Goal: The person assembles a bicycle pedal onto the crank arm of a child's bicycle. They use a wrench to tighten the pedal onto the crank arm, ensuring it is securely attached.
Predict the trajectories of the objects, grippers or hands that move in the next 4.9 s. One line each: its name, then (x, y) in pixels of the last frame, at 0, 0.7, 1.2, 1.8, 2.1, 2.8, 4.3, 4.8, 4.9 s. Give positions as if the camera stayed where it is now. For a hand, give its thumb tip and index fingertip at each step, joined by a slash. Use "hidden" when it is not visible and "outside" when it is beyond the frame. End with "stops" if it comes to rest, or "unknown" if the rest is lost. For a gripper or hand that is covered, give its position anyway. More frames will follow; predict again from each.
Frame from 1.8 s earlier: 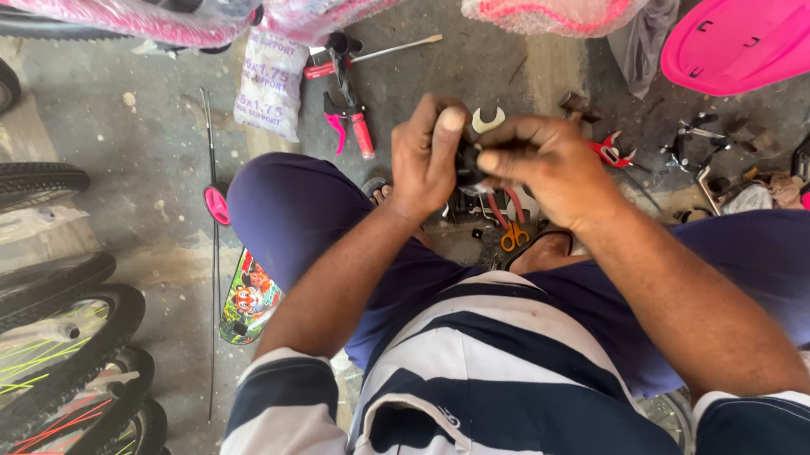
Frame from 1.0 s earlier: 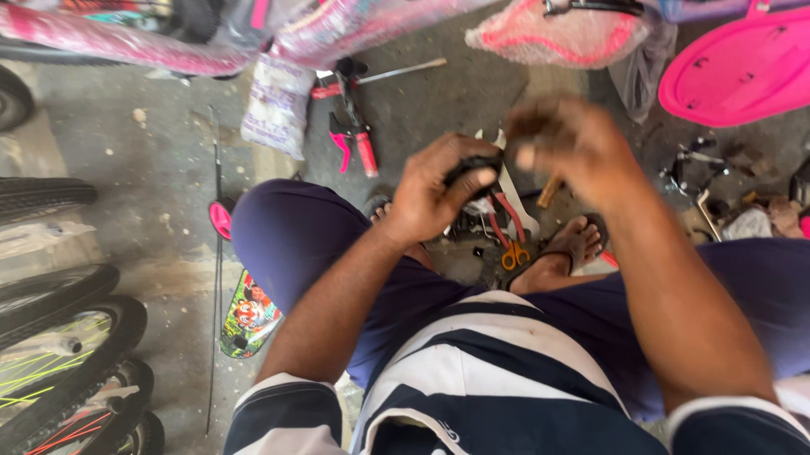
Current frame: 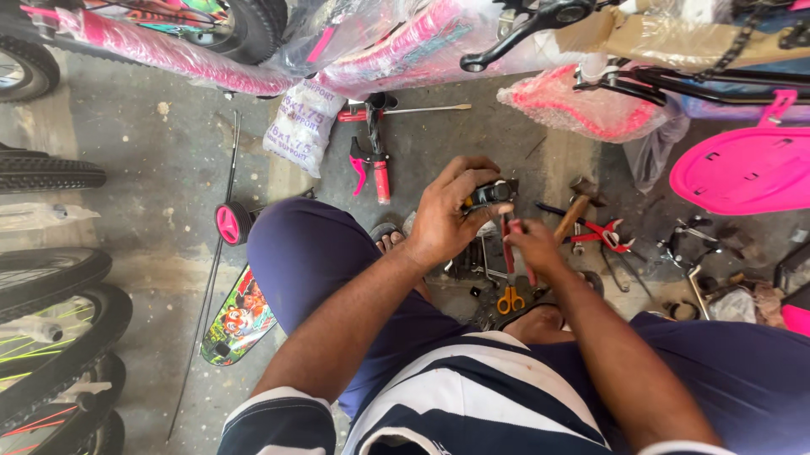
black pedal with amber reflector: (466, 262) (466, 262) (466, 262) (466, 262) (466, 262) (466, 262) (460, 262) (474, 221) (493, 208)
red-handled pliers: (511, 243) (588, 258) (554, 259) (585, 253) (581, 226) (519, 246) (509, 273) stops
left hand: (505, 208)/(498, 175) (496, 205)/(496, 175) (493, 210)/(500, 177) (489, 215)/(497, 183) (504, 208)/(493, 173) (498, 197)/(484, 176) (420, 200)/(414, 188) (477, 162)/(465, 155) (479, 157)/(471, 152)
right hand: (506, 235)/(507, 225) (575, 253)/(609, 217) (553, 264)/(560, 236) (570, 260)/(603, 226) (572, 248)/(597, 206) (520, 264)/(518, 243) (469, 268)/(466, 260) (484, 233)/(484, 227) (510, 227)/(513, 217)

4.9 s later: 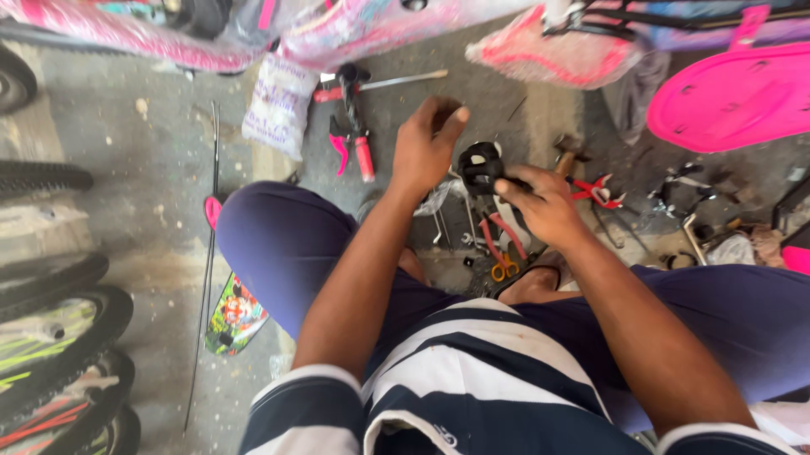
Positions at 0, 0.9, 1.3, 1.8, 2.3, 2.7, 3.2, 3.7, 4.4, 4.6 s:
black pedal with amber reflector: (481, 168) (500, 179) (506, 173) (526, 150) (504, 152) (501, 145) (498, 137) (494, 129) (474, 135) (463, 144)
left hand: (461, 114)/(453, 110) (501, 195)/(500, 171) (501, 182)/(498, 161) (497, 160)/(494, 142) (445, 98)/(423, 83) (435, 94)/(424, 87) (425, 93)/(419, 85) (421, 94)/(415, 86) (412, 89)/(406, 82) (413, 94)/(409, 84)
right hand: (499, 186)/(502, 176) (517, 201)/(531, 176) (520, 193)/(535, 165) (531, 168)/(535, 144) (510, 136)/(510, 129) (479, 147)/(481, 148) (487, 140)/(493, 139) (474, 131)/(474, 135) (462, 137)/(462, 133) (480, 129)/(475, 121)

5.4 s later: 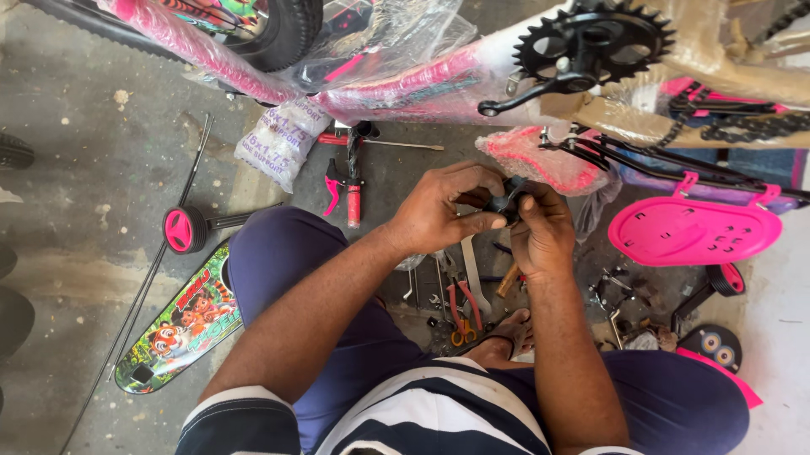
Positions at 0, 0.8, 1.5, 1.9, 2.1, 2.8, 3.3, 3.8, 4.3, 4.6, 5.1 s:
black pedal with amber reflector: (506, 200) (518, 213) (484, 189) (489, 190) (498, 191) (506, 207) (498, 201) (502, 217) (546, 245) (539, 246) (492, 244)
red-handled pliers: (459, 293) (459, 293) (459, 293) (447, 306) (459, 290) (586, 259) (558, 250) (476, 292) (475, 326) stops
left hand: (502, 225)/(499, 194) (498, 213)/(519, 183) (480, 201)/(477, 181) (489, 210)/(482, 184) (497, 210)/(488, 182) (492, 219)/(485, 190) (485, 212)/(475, 187) (473, 229)/(478, 192) (511, 268)/(526, 245) (509, 260)/(507, 241) (479, 222)/(459, 225)
right hand: (530, 201)/(526, 189) (531, 208)/(533, 199) (493, 231)/(484, 236) (444, 291)/(453, 290) (448, 283)/(446, 277) (554, 262)/(575, 246) (536, 270)/(552, 254) (465, 262)/(473, 253) (527, 252)/(525, 233) (510, 260)/(507, 231) (475, 256)/(488, 237)

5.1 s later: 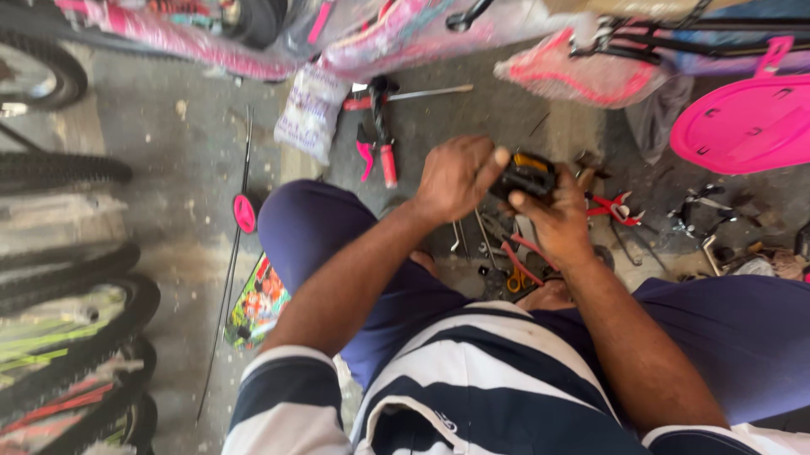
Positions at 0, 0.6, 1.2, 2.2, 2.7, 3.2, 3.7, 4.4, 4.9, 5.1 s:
black pedal with amber reflector: hidden hidden (546, 164) (666, 167) (625, 136) (613, 137) (626, 127) (617, 127) (608, 141) (614, 135)
black pedal with amber reflector: (524, 177) (511, 230) (523, 255) stops
black crank arm with chainring: (473, 11) (473, 11) (473, 11) (542, 35) (543, 38) (542, 41) (547, 37) (543, 35) (542, 11) (538, 16)
left hand: (508, 154)/(488, 161) (444, 182)/(433, 168) (525, 185)/(526, 123) (564, 71)/(577, 56) (568, 78)/(583, 77) (564, 65)/(592, 51) (581, 93)/(599, 37) (539, 64)/(590, 62) (576, 95)/(603, 77) (564, 96)/(602, 69)
right hand: (515, 194)/(529, 169) (517, 243)/(522, 229) (518, 166)/(514, 148) (623, 170)/(642, 123) (545, 165)/(593, 141) (544, 162)/(551, 135) (595, 163)/(555, 145) (568, 171)/(612, 113) (570, 170)/(593, 116) (581, 170)/(593, 117)

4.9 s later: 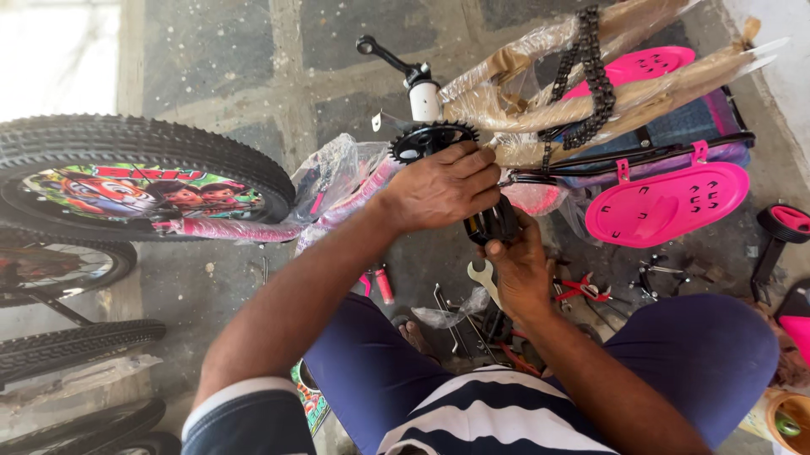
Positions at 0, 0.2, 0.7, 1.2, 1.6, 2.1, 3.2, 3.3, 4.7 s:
left hand: (477, 199)/(489, 187) (472, 200)/(489, 182) (471, 199)/(488, 181) (473, 196)/(489, 179) (475, 194)/(493, 176) (474, 196)/(489, 180) (479, 212)/(495, 197) (484, 208)/(503, 191) (491, 197)/(509, 184)
right hand: (493, 244)/(504, 209) (499, 243)/(505, 210) (505, 244)/(499, 213) (507, 246)/(493, 215) (507, 246)/(489, 214) (512, 244)/(485, 214) (532, 279)/(535, 273) (520, 312)/(533, 306) (494, 396)/(495, 393)

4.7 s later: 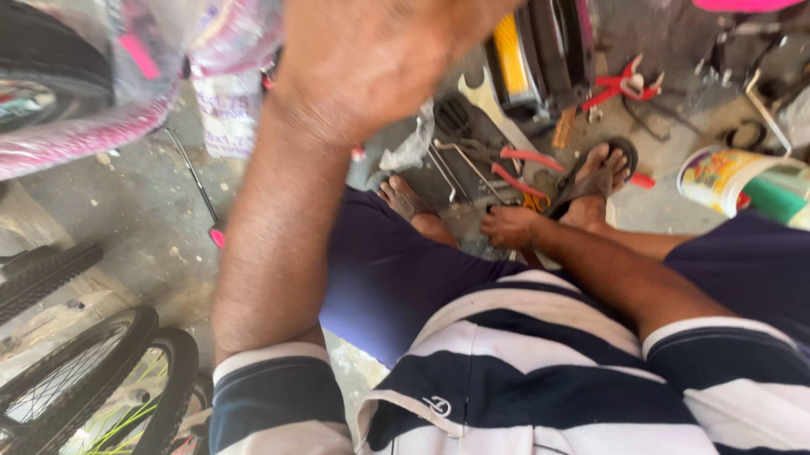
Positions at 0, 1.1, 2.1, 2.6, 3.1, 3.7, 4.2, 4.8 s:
black pedal with amber reflector: (538, 53) (538, 53) (470, 54) (514, 41) (512, 32) (508, 37) stops
left hand: (464, 18)/outside outside (433, 70)/(345, 8) (485, 73)/outside (492, 57)/outside (480, 66)/outside (482, 63)/outside (478, 61)/outside
right hand: (505, 244)/(505, 241) (502, 256)/(499, 245) (635, 32)/outside outside (487, 49)/(497, 3) outside (495, 42)/outside outside

